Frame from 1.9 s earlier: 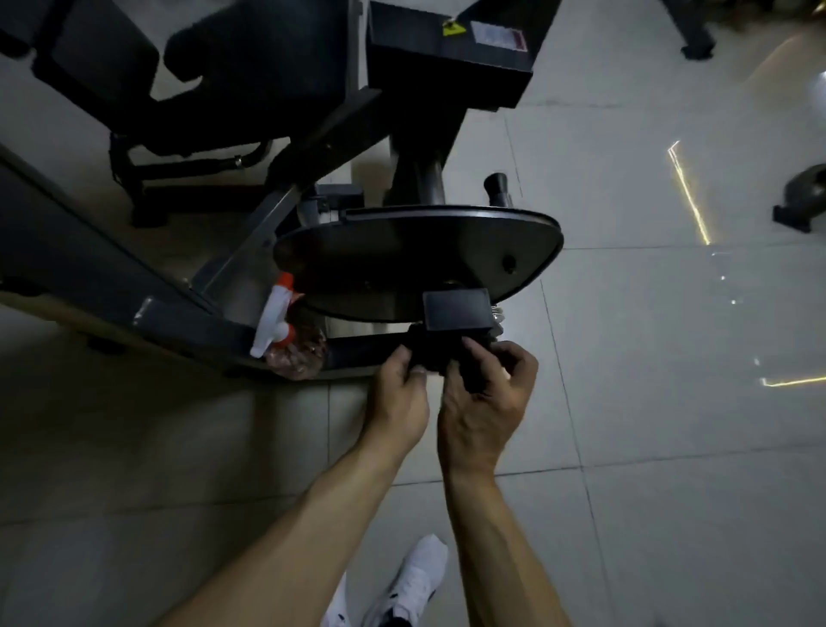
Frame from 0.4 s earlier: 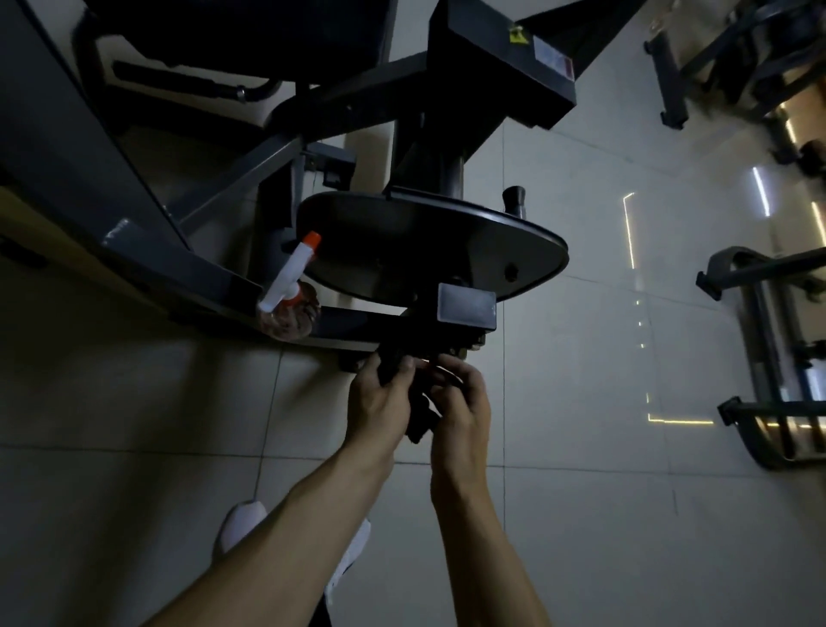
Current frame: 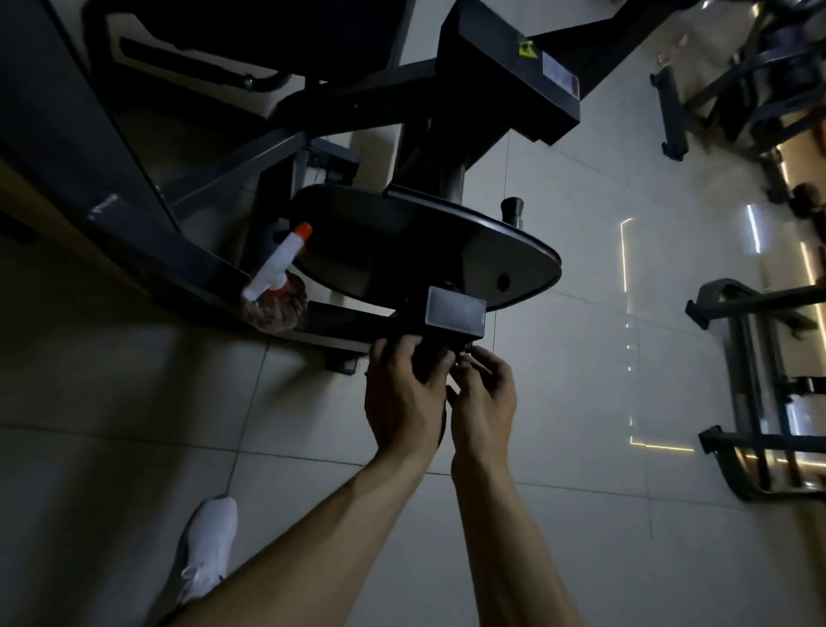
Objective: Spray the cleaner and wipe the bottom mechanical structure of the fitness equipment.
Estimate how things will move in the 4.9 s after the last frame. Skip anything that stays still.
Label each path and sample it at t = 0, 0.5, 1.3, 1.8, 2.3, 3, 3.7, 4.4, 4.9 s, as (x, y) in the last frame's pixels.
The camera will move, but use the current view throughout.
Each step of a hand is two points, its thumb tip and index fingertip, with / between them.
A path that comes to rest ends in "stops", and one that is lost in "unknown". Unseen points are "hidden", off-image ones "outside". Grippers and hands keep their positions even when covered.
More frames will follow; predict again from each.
dark cloth towel: (432, 365) (387, 363) (391, 366) (419, 382) (405, 386) (457, 367) (428, 378) (427, 377) (436, 378)
left hand: (451, 354)/(429, 342) (399, 349)/(391, 341) (387, 359)/(392, 360) (413, 361)/(437, 361) (396, 366)/(410, 370) (461, 305)/(435, 314) (435, 311)/(420, 330) (421, 347)/(407, 346) (411, 340)/(424, 354)
right hand: (463, 365)/(470, 349) (457, 363)/(471, 349) (447, 361)/(471, 347) (460, 393)/(463, 374) (426, 378)/(446, 353) (464, 379)/(477, 350) (441, 374)/(441, 363) (450, 372)/(452, 362) (427, 364)/(453, 354)

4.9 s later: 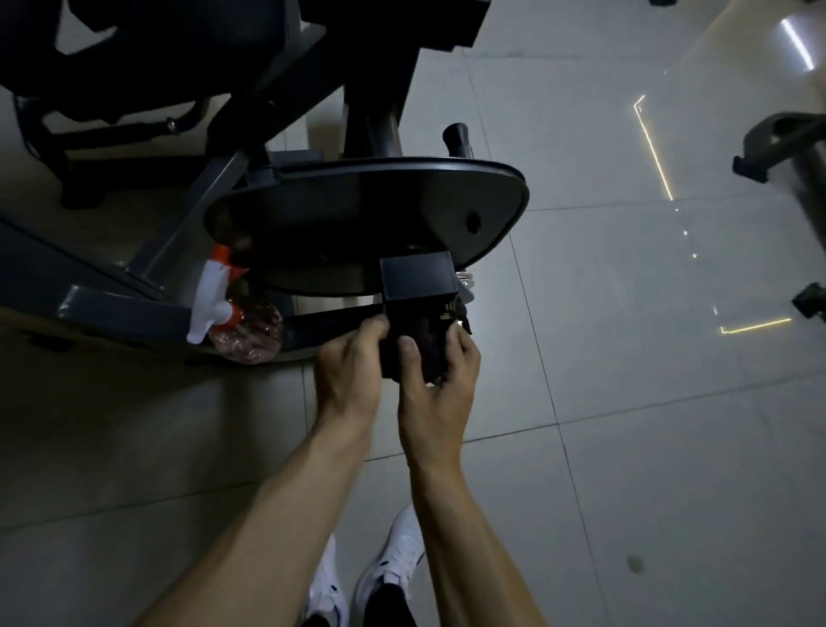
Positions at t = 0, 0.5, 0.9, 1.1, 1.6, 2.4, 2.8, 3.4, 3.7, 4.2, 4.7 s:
dark cloth towel: (426, 352) (431, 345) (387, 382) (408, 369) (403, 379) (406, 346) (399, 355) (440, 347) (426, 359) (422, 362) (411, 370)
left hand: (384, 322)/(401, 332) (394, 290)/(371, 255) stops
right hand: (409, 341)/(440, 320) (461, 327)/(454, 324) (399, 356)/(387, 345) (417, 348)/(409, 337) (402, 354)/(392, 336) (383, 332)/(400, 338) (382, 352)/(393, 343) (450, 328)/(455, 316) (428, 346)/(419, 335) (440, 345)/(437, 335) (422, 353)/(414, 341)

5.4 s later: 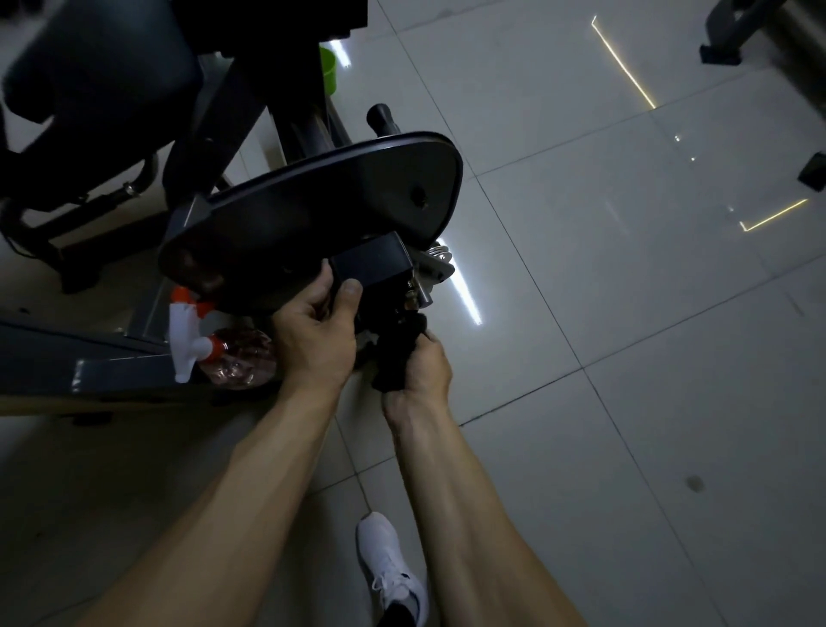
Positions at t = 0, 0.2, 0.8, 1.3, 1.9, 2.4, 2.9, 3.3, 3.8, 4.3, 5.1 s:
dark cloth towel: (398, 352) (399, 343) (379, 368) (369, 365) (376, 367) (404, 352) (386, 359) (387, 359) (402, 334) (399, 338) (285, 404)
left hand: (353, 284)/(329, 260) (353, 285)/(329, 260) (352, 285)/(329, 261) (353, 282)/(330, 258) (354, 285)/(333, 259) (355, 287)/(335, 261) (354, 283)/(338, 251) (353, 286)/(328, 253) (325, 324)/(326, 312) (341, 357)/(341, 341) (234, 347)/(281, 332)
right hand: (400, 336)/(398, 319) (403, 326)/(405, 325) (390, 342)/(385, 337) (370, 339)/(368, 331) (383, 348)/(390, 333) (409, 329)/(415, 316) (401, 338)/(403, 333) (402, 334)/(404, 332) (406, 336)/(406, 312) (412, 329)/(409, 310) (285, 370)/(268, 358)

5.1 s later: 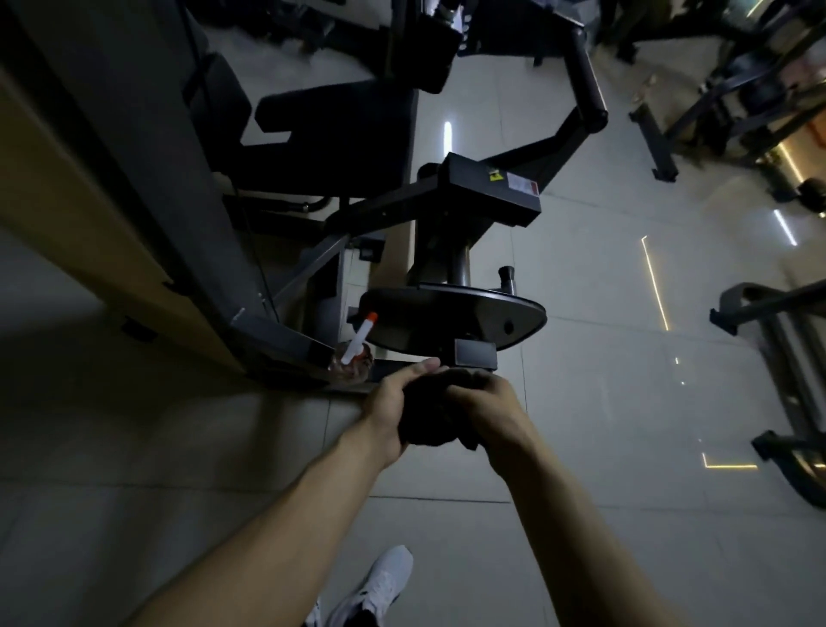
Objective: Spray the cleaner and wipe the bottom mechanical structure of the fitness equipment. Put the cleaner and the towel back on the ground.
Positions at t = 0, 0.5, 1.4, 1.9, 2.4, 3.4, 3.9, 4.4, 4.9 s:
dark cloth towel: (436, 408) (283, 329) (608, 252) (825, 249) (741, 91) outside (505, 11) (487, 86) (456, 162)
pink spray bottle with white and red trigger: (352, 356) (352, 356) (612, 295) outside (763, 122) outside outside (443, 99) (421, 170)
left hand: (426, 369)/(448, 373) (298, 311)/(279, 317) (627, 243)/(625, 246) outside (751, 85)/(757, 82) outside (501, 9)/(499, 7) (484, 86)/(479, 86) (456, 161)/(454, 167)
right hand: (449, 393)/(440, 383) (363, 321)/(356, 322) (669, 274)/(656, 285) outside (803, 79)/(804, 93) outside outside (449, 83)/(449, 87) (428, 159)/(425, 163)

